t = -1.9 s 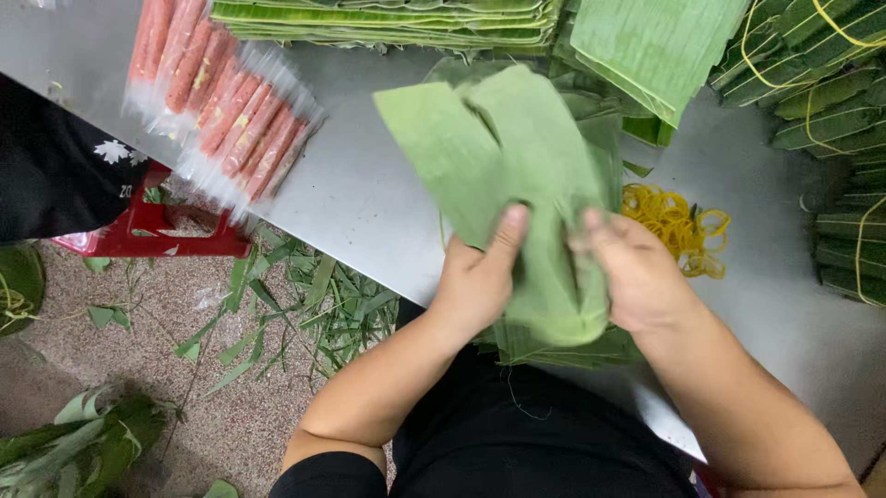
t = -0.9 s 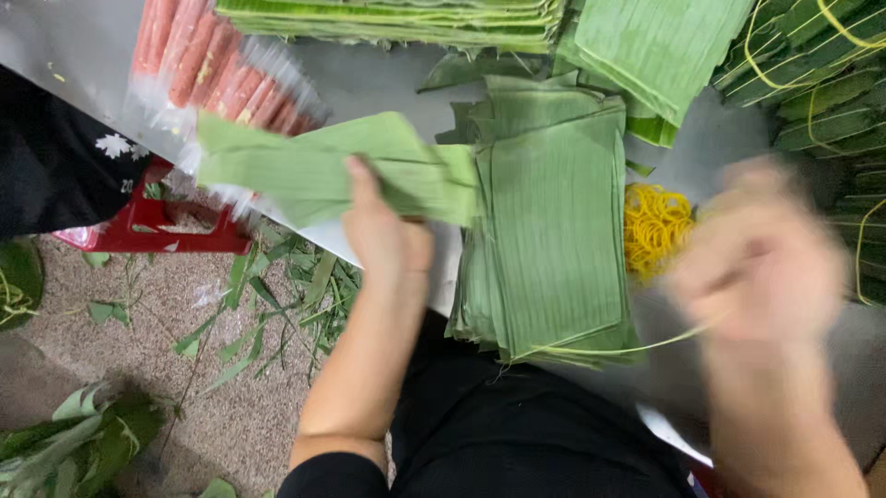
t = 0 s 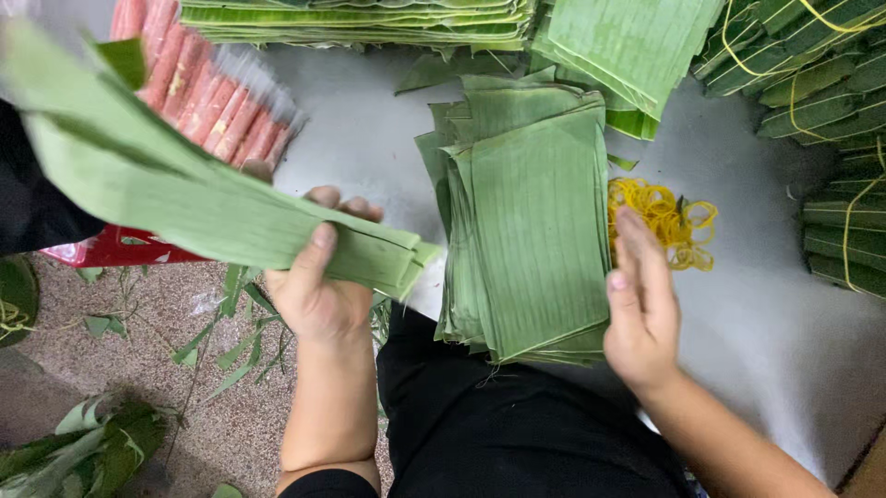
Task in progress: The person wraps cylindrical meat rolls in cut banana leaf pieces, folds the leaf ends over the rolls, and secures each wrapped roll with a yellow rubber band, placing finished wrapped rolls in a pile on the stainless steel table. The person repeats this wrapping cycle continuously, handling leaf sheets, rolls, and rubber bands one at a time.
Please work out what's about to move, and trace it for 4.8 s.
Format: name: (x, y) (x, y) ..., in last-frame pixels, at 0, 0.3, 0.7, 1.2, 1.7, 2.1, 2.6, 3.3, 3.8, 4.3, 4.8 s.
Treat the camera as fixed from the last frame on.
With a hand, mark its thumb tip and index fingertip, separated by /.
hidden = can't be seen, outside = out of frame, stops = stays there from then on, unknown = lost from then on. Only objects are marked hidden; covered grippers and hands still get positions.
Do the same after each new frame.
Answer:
light green banana leaf piece: (221, 194) (360, 199) (578, 239) (524, 337) (542, 203) (517, 226) (517, 228) (517, 236) (513, 237) (512, 236) (506, 240)
bunch of plastic-wrapped meat rolls: (242, 127) (242, 127) (242, 127) (242, 127) (242, 127) (269, 132) (306, 152) (293, 163) stops
left hand: (329, 226)/(294, 175) (386, 239)/(373, 165) (551, 297)/(578, 283) (543, 302)/(553, 298) (361, 179)/(299, 115) (320, 179)/(237, 97) (294, 153)/(262, 113) (471, 269)/(457, 285) (505, 319)/(501, 277) (507, 291)/(497, 266) (501, 359)/(512, 321)
right hand: (616, 269)/(622, 222) (588, 268)/(582, 227) (609, 192)/(580, 172) (527, 321)/(546, 280) (560, 267)/(546, 237) (518, 287)/(496, 270) (509, 307)/(491, 276) (565, 275)/(575, 290) (538, 316)/(539, 275) (537, 287)/(533, 258) (535, 282)/(521, 252)

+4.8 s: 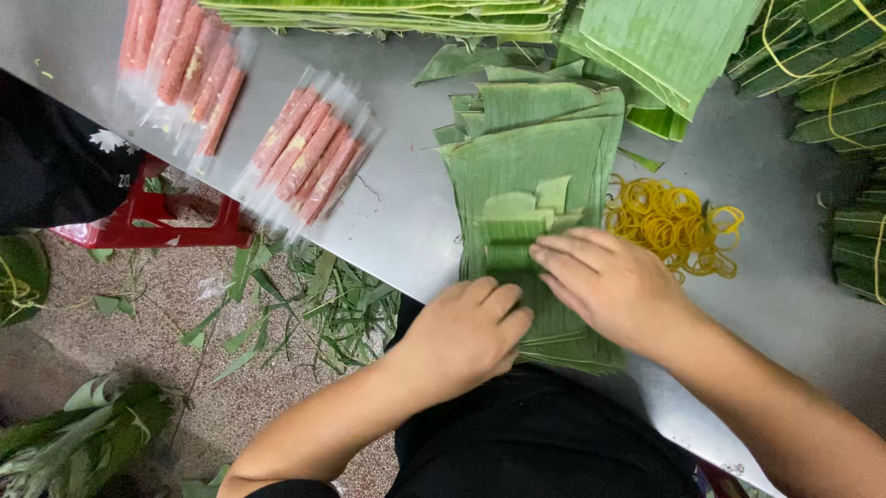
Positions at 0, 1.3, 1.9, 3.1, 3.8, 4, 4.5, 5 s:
light green banana leaf piece: (519, 238) (532, 227) (527, 198) (549, 284) (553, 329) (556, 325) (565, 306) (571, 318)
left hand: (510, 358)/(522, 320) (524, 263)/(522, 235) (517, 224)/(511, 190) (519, 344)/(534, 219) (529, 309)/(571, 295) (540, 319)/(574, 302) (533, 346)/(575, 256) (571, 373)/(572, 267)
right hand: (547, 281)/(534, 250) (540, 254)/(539, 219) (555, 221)/(542, 185) (544, 330)/(547, 243) (544, 327)/(546, 304) (536, 337)/(536, 303) (585, 278)/(574, 262) (614, 247)/(583, 252)

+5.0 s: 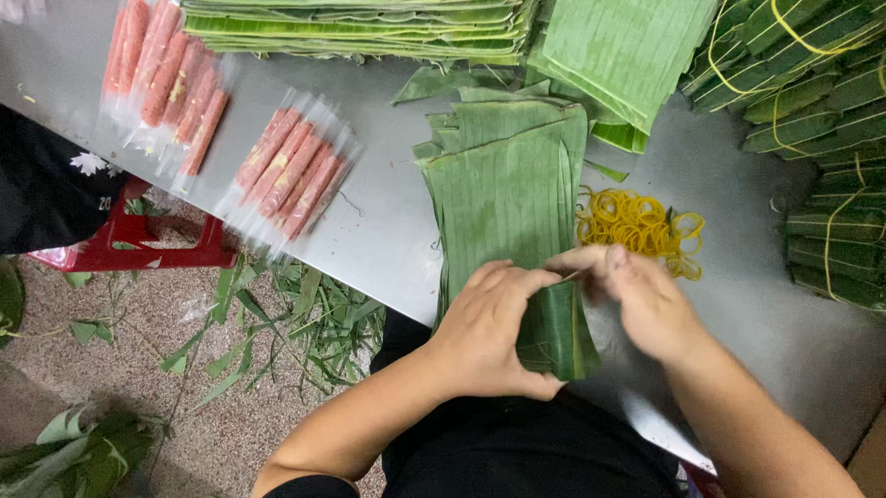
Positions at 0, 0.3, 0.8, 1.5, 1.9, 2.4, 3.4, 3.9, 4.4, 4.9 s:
light green banana leaf piece: (554, 325) (538, 314) (530, 332) (483, 329) (514, 271) (488, 286) (483, 314) (390, 212) (366, 216) (366, 216)
yellow rubber band: hidden hidden (584, 266) (611, 234) (506, 281) (511, 271) (495, 314) (394, 198) (379, 209) (379, 209)
broad pale banana leaf piece: hidden hidden hidden hidden hidden hidden hidden hidden (461, 42) (472, 144)
left hand: (556, 379)/(551, 275) (540, 371)/(528, 258) (520, 399)/(544, 266) (475, 395)/(488, 258) (504, 324)/(505, 220) (531, 313)/(454, 247) (476, 369)/(488, 248) (429, 266)/(403, 206) (424, 240)/(454, 175) (403, 194)/(403, 161)
right hand: (591, 254)/(562, 260) (617, 215)/(629, 208) (607, 250)/(588, 264) (782, 186)/(721, 203) (527, 333)/(526, 324) (595, 269)/(547, 236) (522, 241)/(507, 243) (463, 1)/outside (523, 80)/(523, 53) (595, 205)/(581, 229)

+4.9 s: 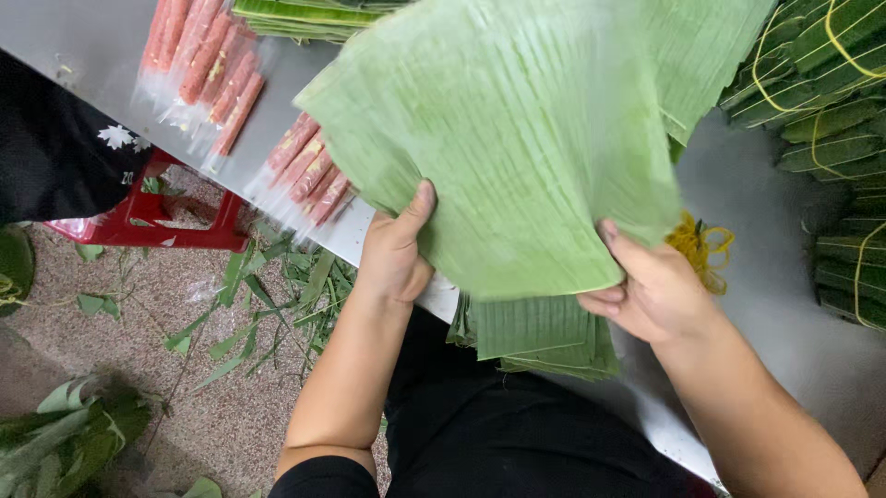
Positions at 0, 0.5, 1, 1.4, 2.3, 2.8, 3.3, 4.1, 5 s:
broad pale banana leaf piece: (498, 145) (553, 151) (203, 144) (507, 179) (520, 196) (398, 188) (544, 294) (574, 245) (540, 256)
narrow banana leaf strip: hidden hidden (711, 225) (255, 326) hidden hidden hidden hidden hidden
left hand: (425, 190)/(427, 158) (415, 184)/(426, 168) (170, 174)/(187, 141) (444, 217)/(444, 185) (492, 226)/(516, 210) (409, 200)/(434, 176) (502, 252)/(544, 257) (463, 239)/(444, 213) (484, 256)/(506, 248)
right hand: (617, 215)/(601, 238) (617, 266)/(584, 295) (854, 231)/(832, 211) outside/(304, 489) (552, 238)/(569, 214) (762, 185)/(702, 182) (530, 337)/(518, 296) (583, 274)/(575, 247) (569, 289)/(558, 291)

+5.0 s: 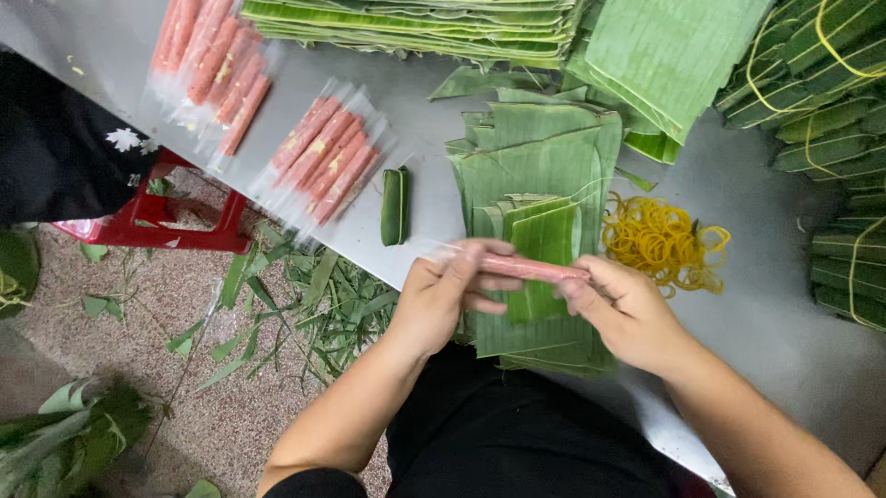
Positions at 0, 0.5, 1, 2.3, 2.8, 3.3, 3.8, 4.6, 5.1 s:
dark green banana leaf sheet: (533, 242) (533, 242) (533, 242) (532, 223) (529, 212) (529, 186) (547, 280) (489, 309) (522, 309)
left hand: (485, 256)/(506, 248) (524, 291)/(506, 274) (528, 293)/(528, 266) (514, 269)/(510, 254) (525, 257)/(523, 238) (516, 230)/(514, 181) (538, 281)/(535, 236) (505, 328)/(518, 270) (535, 314)/(526, 238)
right hand: (569, 288)/(558, 291) (561, 297)/(567, 278) (558, 293)/(554, 265) (540, 301)/(542, 275) (543, 276)/(545, 244) (549, 228)/(537, 189) (557, 245)/(545, 208) (548, 275)/(548, 231) (558, 300)/(560, 272)

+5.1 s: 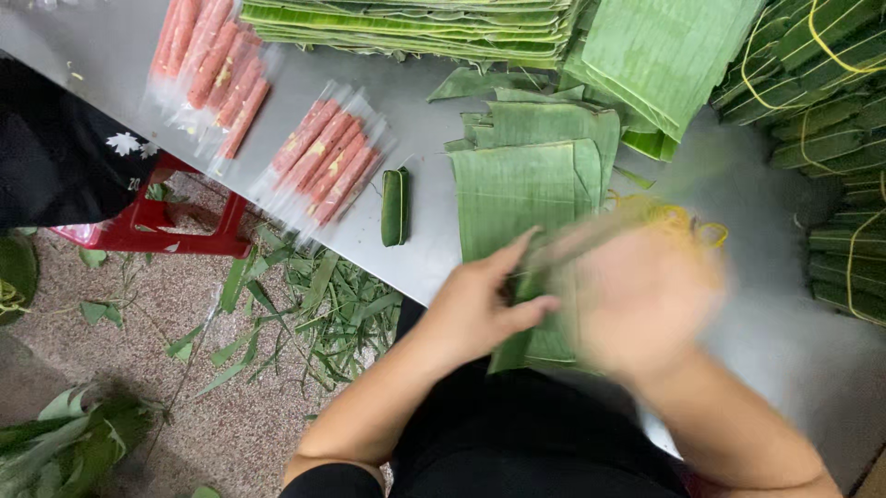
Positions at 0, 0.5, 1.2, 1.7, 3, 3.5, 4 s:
dark green banana leaf sheet: (522, 307) (533, 313) (563, 349) (552, 334) (535, 324) (518, 264) (495, 283)
yellow rubber band: hidden hidden hidden hidden (577, 273) (513, 270) (497, 294)
left hand: (535, 313)/(525, 238) (549, 327)/(551, 244) (541, 356)/(562, 301) (547, 400)/(558, 303) (527, 399)/(561, 268) (524, 320)/(505, 219) (518, 323)/(451, 223)
right hand: (558, 299)/(559, 271) (536, 371)/(528, 281) (547, 370)/(543, 330) (568, 333)/(567, 286) (584, 297)/(576, 294) (540, 333)/(550, 327) (633, 324)/(568, 307)

